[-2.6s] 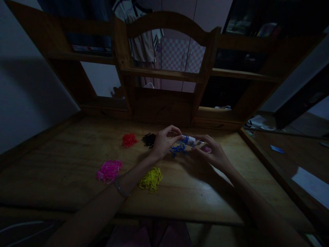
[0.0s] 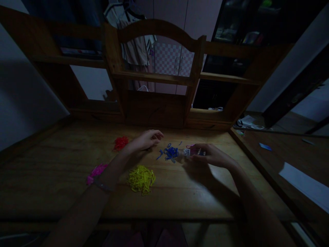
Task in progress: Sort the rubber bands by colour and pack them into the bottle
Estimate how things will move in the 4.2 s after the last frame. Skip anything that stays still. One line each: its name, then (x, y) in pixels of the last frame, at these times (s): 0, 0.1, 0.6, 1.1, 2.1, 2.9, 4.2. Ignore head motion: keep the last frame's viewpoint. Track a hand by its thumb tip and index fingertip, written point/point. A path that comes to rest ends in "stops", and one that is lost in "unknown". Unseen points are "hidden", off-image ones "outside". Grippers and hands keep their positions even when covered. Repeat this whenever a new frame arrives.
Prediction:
small clear bottle: (191, 154) (192, 154) (189, 152) (186, 152) (186, 144) (204, 137) (202, 138)
blue rubber bands: (171, 152) (171, 152) (172, 152) (173, 153) (182, 145) (208, 146) (206, 145)
left hand: (161, 144)/(165, 139) (159, 152)/(164, 143) (168, 153)/(173, 148) (170, 150)/(172, 151) (174, 136)/(171, 128) (173, 164)/(174, 154) (176, 162)/(177, 162)
right hand: (193, 157)/(190, 152) (194, 157)/(190, 152) (190, 156)/(188, 153) (186, 155)/(183, 151) (188, 146)/(184, 139) (212, 137)/(201, 135) (210, 139)/(200, 136)

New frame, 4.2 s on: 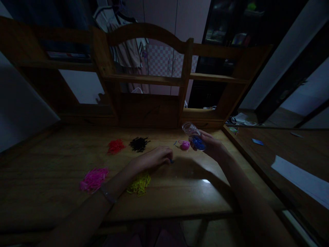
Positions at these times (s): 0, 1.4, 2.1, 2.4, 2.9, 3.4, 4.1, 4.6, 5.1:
small clear bottle: (194, 136) (182, 143) (196, 133) (194, 133) (196, 134) (193, 135) (192, 137) (192, 136) (188, 143)
blue rubber bands: (198, 143) (188, 148) (199, 140) (199, 140) (200, 141) (198, 142) (198, 143) (198, 143) (193, 148)
left hand: (171, 161)/(172, 161) (168, 135)/(170, 134) (179, 144)/(177, 145) (167, 150)/(166, 151) (163, 151)/(164, 150) (156, 151)/(156, 150) (154, 155)/(152, 155) (162, 165)/(168, 163) (167, 134)/(167, 133)
right hand: (201, 136)/(192, 134) (187, 143)/(182, 138) (201, 131)/(194, 129) (200, 132)/(192, 129) (201, 132)/(194, 130) (199, 134)/(192, 131) (198, 135)/(191, 134) (199, 135)/(191, 133) (192, 143)/(185, 139)

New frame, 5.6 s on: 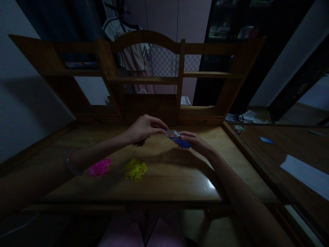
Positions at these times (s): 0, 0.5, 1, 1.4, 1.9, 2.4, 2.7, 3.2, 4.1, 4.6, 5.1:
small clear bottle: (178, 138) (185, 131) (170, 138) (154, 139) (150, 139) (152, 135) (149, 135) (146, 136) (144, 137) (149, 130) (157, 128)
blue rubber bands: (182, 143) (188, 139) (176, 142) (160, 139) (157, 139) (159, 137) (155, 138) hidden hidden (146, 138) (155, 137)
black rubber bands: (140, 143) (140, 143) (139, 138) (139, 139) (138, 138) (133, 132) (132, 132) (132, 131) (136, 136) (144, 132) (152, 130)
left hand: (167, 132)/(168, 130) (155, 112)/(153, 110) (141, 147)/(143, 132) (140, 146)/(144, 136) (138, 140)/(144, 138) (135, 129)/(139, 129) (137, 129)/(137, 128) (132, 124)/(137, 126) (134, 128)/(139, 126) (126, 119)/(131, 120) (143, 135)/(148, 137)
right hand: (181, 138)/(176, 135) (191, 128)/(181, 128) (170, 140)/(170, 136) (152, 143)/(155, 138) (150, 142)/(152, 136) (151, 139)/(153, 133) (149, 139)/(150, 132) (142, 143)/(145, 135) (140, 145)/(143, 136) (146, 136)/(148, 129) (154, 133)/(156, 128)

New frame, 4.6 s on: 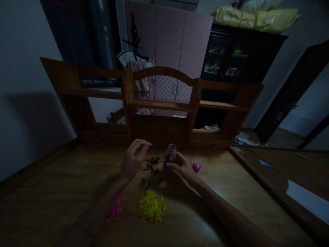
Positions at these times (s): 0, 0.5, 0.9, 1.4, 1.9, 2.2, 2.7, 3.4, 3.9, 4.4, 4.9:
small clear bottle: (170, 157) (176, 155) (176, 154) (175, 155) (175, 155) (174, 156) (174, 166) (170, 164) (168, 163) (176, 154) (175, 155)
blue rubber bands: (167, 167) (174, 164) (175, 164) (174, 166) (174, 166) (174, 167) hidden hidden hidden (178, 166) (178, 166)
black rubber bands: (169, 161) (175, 158) (175, 158) (175, 158) (174, 160) (174, 160) (180, 167) (175, 166) (173, 166) (177, 158) (177, 159)
left hand: (149, 146)/(152, 146) (157, 161)/(161, 163) (146, 187)/(156, 171) (151, 184)/(158, 176) (150, 184)/(159, 173) (157, 181)/(163, 179) (155, 165)/(158, 165) (157, 157)/(161, 158) (157, 155)/(159, 156) (163, 166)/(166, 167) (163, 181)/(166, 180)
right hand: (168, 165)/(168, 155) (174, 160)/(174, 154) (175, 159)/(174, 153) (174, 161)/(172, 154) (173, 162)/(172, 155) (173, 163)/(171, 156) (176, 173)/(172, 163) (168, 172)/(168, 160) (167, 172)/(167, 160) (175, 160)/(174, 154) (174, 161)/(173, 154)

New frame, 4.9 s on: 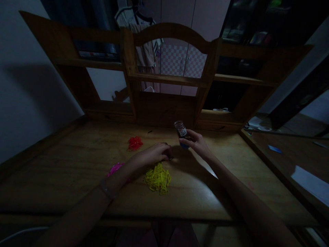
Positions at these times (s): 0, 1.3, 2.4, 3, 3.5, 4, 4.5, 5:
small clear bottle: (182, 134) (182, 134) (177, 140) (182, 136) stops
black rubber bands: (183, 138) (184, 138) (183, 142) (187, 139) stops
left hand: (169, 158)/(172, 157) (168, 153)/(173, 154) (160, 136)/(163, 135) (157, 156)/(155, 155) (165, 149)/(164, 150) (166, 156)/(164, 157) (167, 145)/(168, 145) (155, 132)/(154, 128)
right hand: (181, 140)/(180, 133) (182, 140)/(180, 133) (176, 147)/(176, 136) (182, 144)/(181, 133) stops

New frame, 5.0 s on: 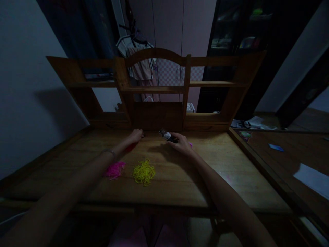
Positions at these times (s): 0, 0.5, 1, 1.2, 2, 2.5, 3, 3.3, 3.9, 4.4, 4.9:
small clear bottle: (169, 136) (166, 139) (166, 138) (167, 136) (171, 129) (167, 181) (155, 176) (156, 167) (160, 156) (164, 152) (165, 151)
black rubber bands: (173, 139) (171, 142) (170, 141) (171, 139) (171, 133) (173, 183) (161, 177) (162, 168) (165, 158) (169, 155) (169, 154)
yellow rubber bands: (144, 172) (144, 172) (144, 172) (144, 172) (144, 172) (144, 173) (145, 171) (142, 165) (150, 151) (156, 146) (158, 145)
left hand: (147, 136)/(147, 133) (155, 131)/(155, 131) (158, 131)/(159, 130) (160, 128)/(162, 126) (141, 115)/(147, 114) (145, 190)/(138, 160) (143, 177)/(144, 170) (136, 165)/(141, 163) (146, 147)/(148, 148) (151, 141)/(155, 142) (157, 142)/(158, 135)
right hand: (167, 143)/(168, 134) (167, 145)/(165, 135) (164, 144)/(165, 134) (164, 142)/(165, 133) (170, 134)/(171, 127) (171, 189)/(167, 182) (159, 183)/(155, 175) (158, 174)/(152, 162) (158, 163)/(156, 151) (160, 159)/(161, 152) (160, 159)/(161, 148)

